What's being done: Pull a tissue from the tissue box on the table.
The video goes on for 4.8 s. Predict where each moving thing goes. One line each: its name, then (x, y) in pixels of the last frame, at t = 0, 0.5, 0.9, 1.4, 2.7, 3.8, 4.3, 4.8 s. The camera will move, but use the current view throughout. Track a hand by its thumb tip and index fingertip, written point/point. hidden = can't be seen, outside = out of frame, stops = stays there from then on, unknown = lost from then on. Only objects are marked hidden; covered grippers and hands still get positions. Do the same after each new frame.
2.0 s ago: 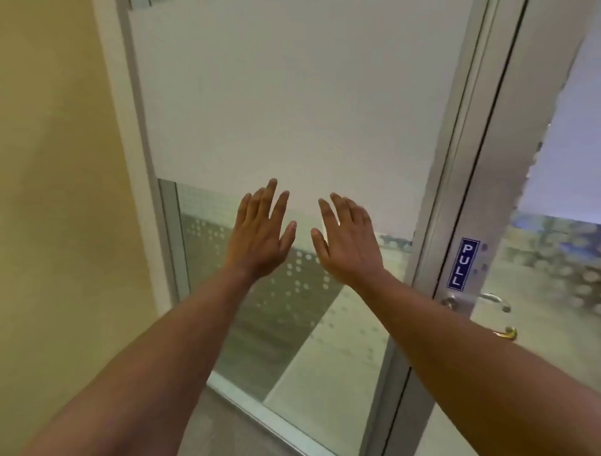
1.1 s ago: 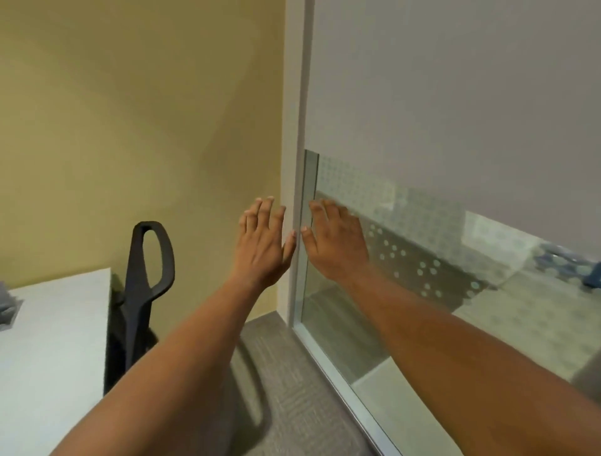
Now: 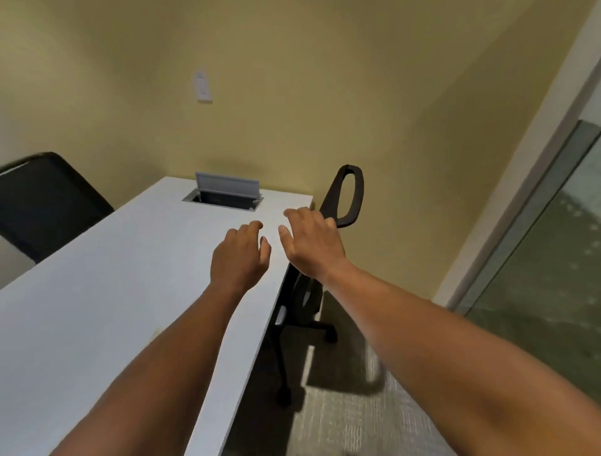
left hand: (264, 239)/(258, 225) (176, 277)/(175, 269) (137, 309)/(126, 293) (117, 374)/(110, 359) (120, 408)/(91, 404) (118, 412)/(85, 403) (135, 399)/(103, 382) (138, 395)/(113, 373)
right hand: (283, 227)/(288, 213) (210, 254)/(224, 268) (178, 281)/(190, 287) (148, 325)/(156, 327) (152, 372)/(153, 373) (153, 366)/(156, 366) (143, 366)/(149, 363) (129, 357)/(135, 355)

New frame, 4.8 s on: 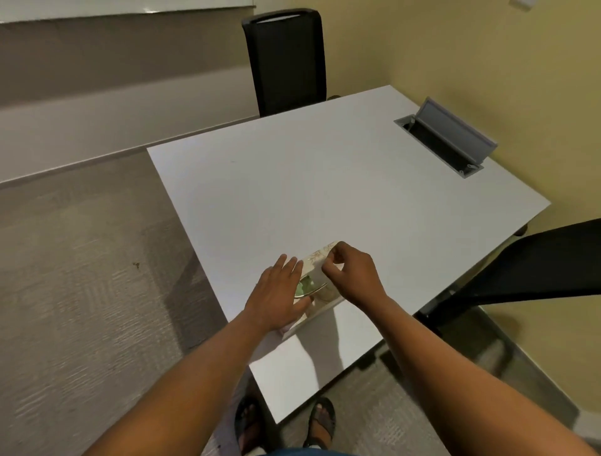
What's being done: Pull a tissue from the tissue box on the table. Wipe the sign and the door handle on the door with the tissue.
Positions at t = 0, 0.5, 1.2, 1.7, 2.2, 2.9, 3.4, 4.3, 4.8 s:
white tissue: (318, 275) (349, 268) (526, 360) outside outside hidden hidden hidden hidden
left hand: (310, 293)/(299, 258) (344, 279)/(343, 266) (527, 357)/(531, 353) outside outside unknown
right hand: (326, 263)/(331, 265) (365, 261)/(369, 266) (549, 362)/(546, 354) outside outside unknown

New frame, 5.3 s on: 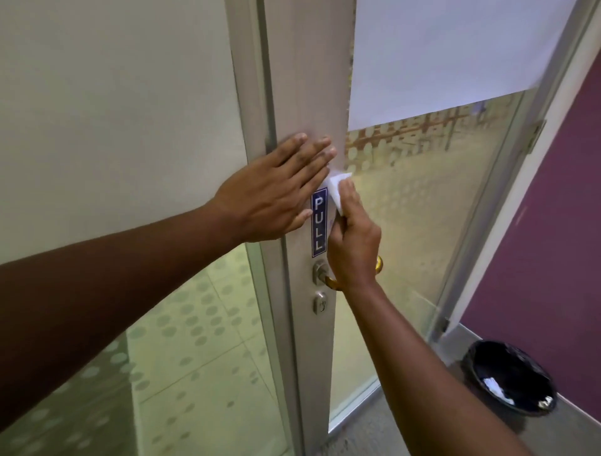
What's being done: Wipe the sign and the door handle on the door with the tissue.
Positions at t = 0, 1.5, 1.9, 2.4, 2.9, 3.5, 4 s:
white tissue: (337, 187) (328, 203) (326, 208) (334, 210) (327, 200) (334, 195) (331, 197)
left hand: (319, 209)/(330, 152) (320, 210)/(335, 152) (320, 191)/(333, 132) (317, 196)/(334, 136) stops
right hand: (336, 214)/(345, 181) (320, 217)/(332, 194) (315, 224)/(330, 200) (316, 225)/(334, 204) (315, 223)/(330, 193) (329, 212)/(334, 194) (326, 213)/(329, 198)

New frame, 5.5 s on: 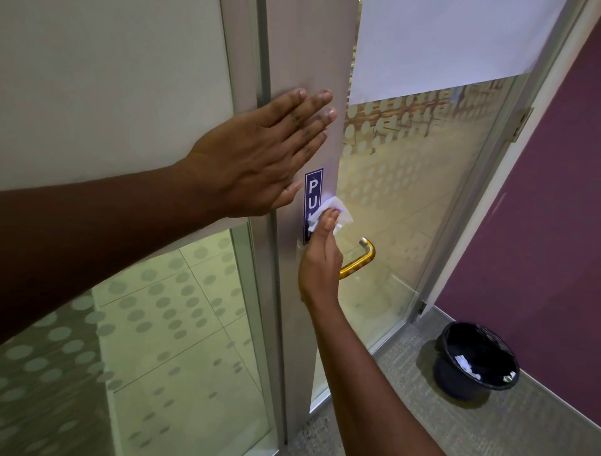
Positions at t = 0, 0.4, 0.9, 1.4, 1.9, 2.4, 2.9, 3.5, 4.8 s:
white tissue: (330, 213) (325, 203) (332, 186) (327, 178) (330, 174) (347, 201) (373, 234) (327, 179) (330, 183)
right hand: (329, 216)/(325, 202) (308, 221)/(325, 197) (318, 206)/(333, 182) (305, 204)/(320, 175) (310, 201)/(325, 172) (347, 202)/(348, 196) (378, 232)/(369, 235) (331, 178)/(333, 167) (337, 189)/(335, 179)

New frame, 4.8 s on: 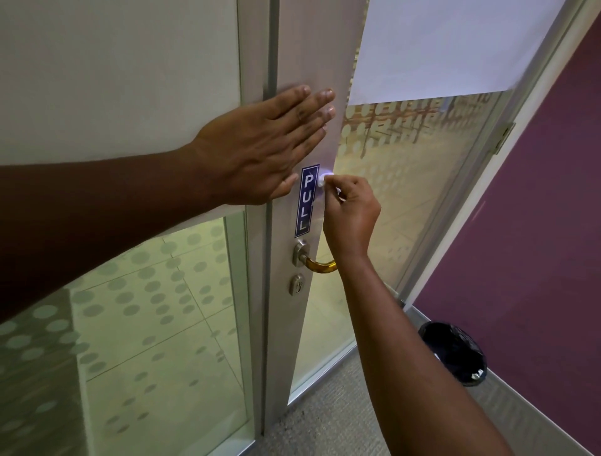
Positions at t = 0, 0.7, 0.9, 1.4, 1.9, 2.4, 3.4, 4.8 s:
white tissue: (325, 179) (359, 225) (354, 237) (351, 242) (350, 245) (357, 238) (348, 247) (322, 240)
right hand: (331, 185)/(330, 175) (360, 219)/(358, 216) (351, 236)/(355, 239) (346, 240)/(350, 244) (349, 243)/(353, 254) (357, 233)/(358, 230) (344, 245)/(340, 244) (318, 241)/(323, 234)

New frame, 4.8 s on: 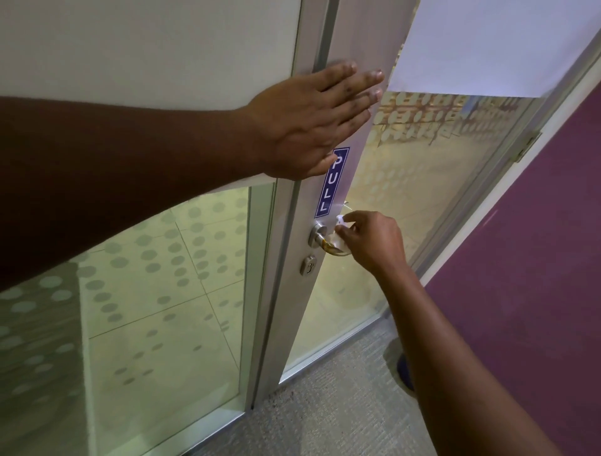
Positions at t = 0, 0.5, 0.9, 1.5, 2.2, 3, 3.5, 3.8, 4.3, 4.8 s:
white tissue: (341, 223) (323, 234) (333, 241) (318, 231) (328, 243) (327, 246) (337, 246) (333, 254) (368, 258) (359, 226)
left hand: (342, 159)/(377, 99) (331, 193)/(359, 141) (321, 194)/(353, 149) (321, 192)/(352, 145) (321, 192)/(351, 143) (320, 191)/(349, 141) (320, 191)/(350, 142) (321, 190)/(347, 139) stops
right hand: (337, 223)/(342, 217) (324, 240)/(332, 242) (324, 251)/(338, 244) (331, 240)/(326, 242) (350, 253)/(337, 254) (324, 252)/(325, 232) (333, 257)/(335, 240) (330, 255)/(332, 236) (365, 256)/(367, 247) (371, 230)/(361, 227)

